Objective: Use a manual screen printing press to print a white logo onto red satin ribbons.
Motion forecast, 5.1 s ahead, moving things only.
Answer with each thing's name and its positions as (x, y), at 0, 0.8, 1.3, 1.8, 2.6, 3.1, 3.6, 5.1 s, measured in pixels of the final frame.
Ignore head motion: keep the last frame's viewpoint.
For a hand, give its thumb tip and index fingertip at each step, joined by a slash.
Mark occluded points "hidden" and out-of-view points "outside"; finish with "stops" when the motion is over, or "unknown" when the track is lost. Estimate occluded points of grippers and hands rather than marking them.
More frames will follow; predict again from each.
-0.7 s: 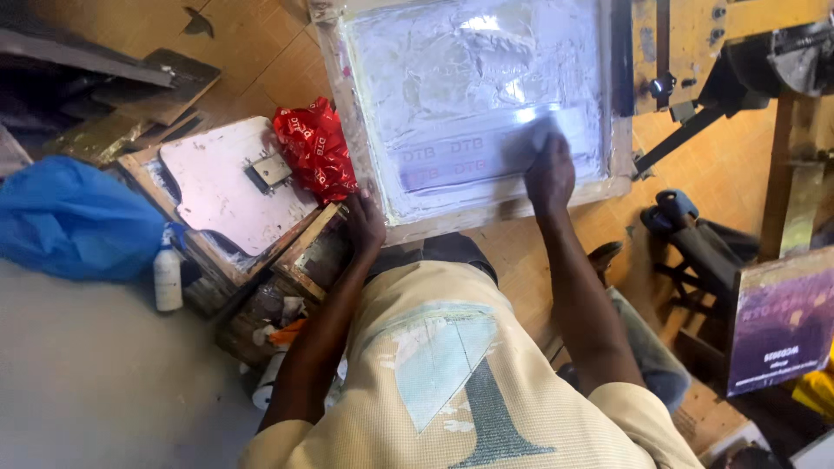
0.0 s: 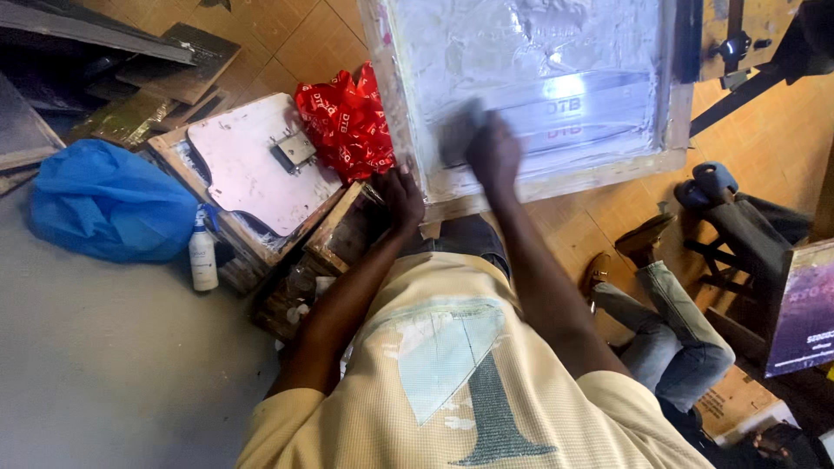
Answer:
small dark squeegee: (463, 132) (602, 116) (455, 144) (660, 88) (422, 143) (648, 26) (685, 19) hidden
wooden-framed printing screen: (528, 72) (522, 75) (518, 77) (519, 67) (523, 73) (519, 70) (527, 66) (648, 44)
left hand: (403, 166)/(406, 172) (402, 162)/(402, 164) (400, 161)/(402, 165) (400, 162)/(402, 162) (418, 174)/(411, 174) (404, 165)/(405, 174) (406, 192)/(402, 180) (437, 166)/(446, 166)
right hand: (487, 142)/(490, 123) (605, 130)/(619, 126) (480, 162)/(483, 149) (656, 102)/(667, 97) (420, 159)/(435, 145) (642, 28)/(655, 17) (561, 97)/(568, 78) (590, 178)/(595, 161)

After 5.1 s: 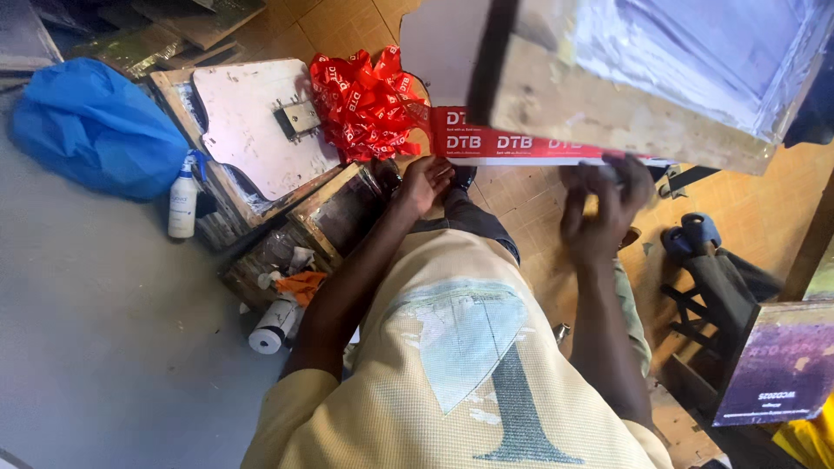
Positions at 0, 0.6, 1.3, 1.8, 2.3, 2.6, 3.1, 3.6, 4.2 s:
wooden-framed printing screen: (658, 55) (784, 29) stops
red satin ribbon strip: (541, 145) (558, 142) (573, 141) (552, 140) (476, 141) (472, 138) (469, 134) (462, 139) (470, 141)
left hand: (436, 154)/(444, 156) (437, 154)/(436, 152) (442, 147)/(450, 153) (320, 132)/(328, 129) (253, 148)/(253, 145) (246, 139)/(248, 141) (245, 142)/(239, 142) (242, 141)/(244, 142) (259, 148)/(255, 156)
right hand: (580, 183)/(587, 165) (701, 145)/(676, 143) (679, 148)/(678, 150) (753, 149)/(756, 151) (667, 142)/(672, 144) (666, 141)/(671, 142) (664, 136)/(670, 146) (663, 139)/(668, 148) (661, 141)/(678, 157)

